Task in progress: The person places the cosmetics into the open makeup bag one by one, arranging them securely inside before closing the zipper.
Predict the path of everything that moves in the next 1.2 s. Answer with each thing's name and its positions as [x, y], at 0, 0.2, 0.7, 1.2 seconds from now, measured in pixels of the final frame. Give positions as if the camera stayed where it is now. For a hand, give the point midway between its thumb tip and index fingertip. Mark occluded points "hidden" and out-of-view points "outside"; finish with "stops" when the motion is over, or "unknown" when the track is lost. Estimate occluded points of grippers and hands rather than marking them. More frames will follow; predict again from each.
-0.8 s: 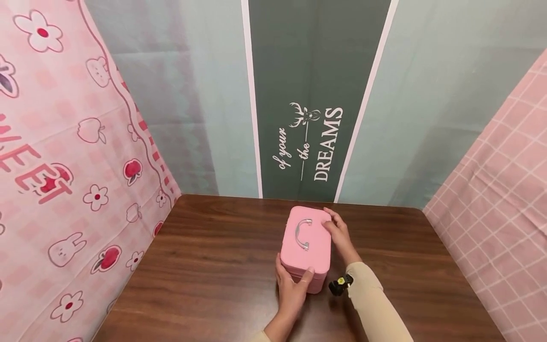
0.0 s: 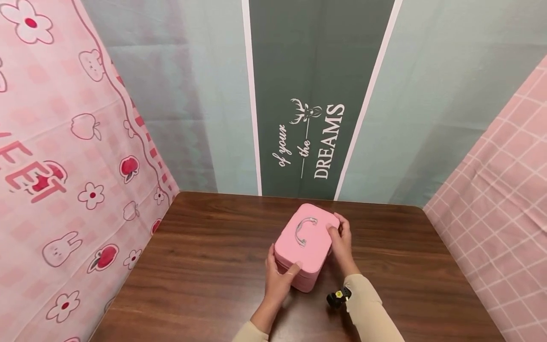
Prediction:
left hand: [291, 255] [287, 254] [281, 244] [279, 236]
right hand: [340, 221] [343, 224] [346, 234] [344, 242]

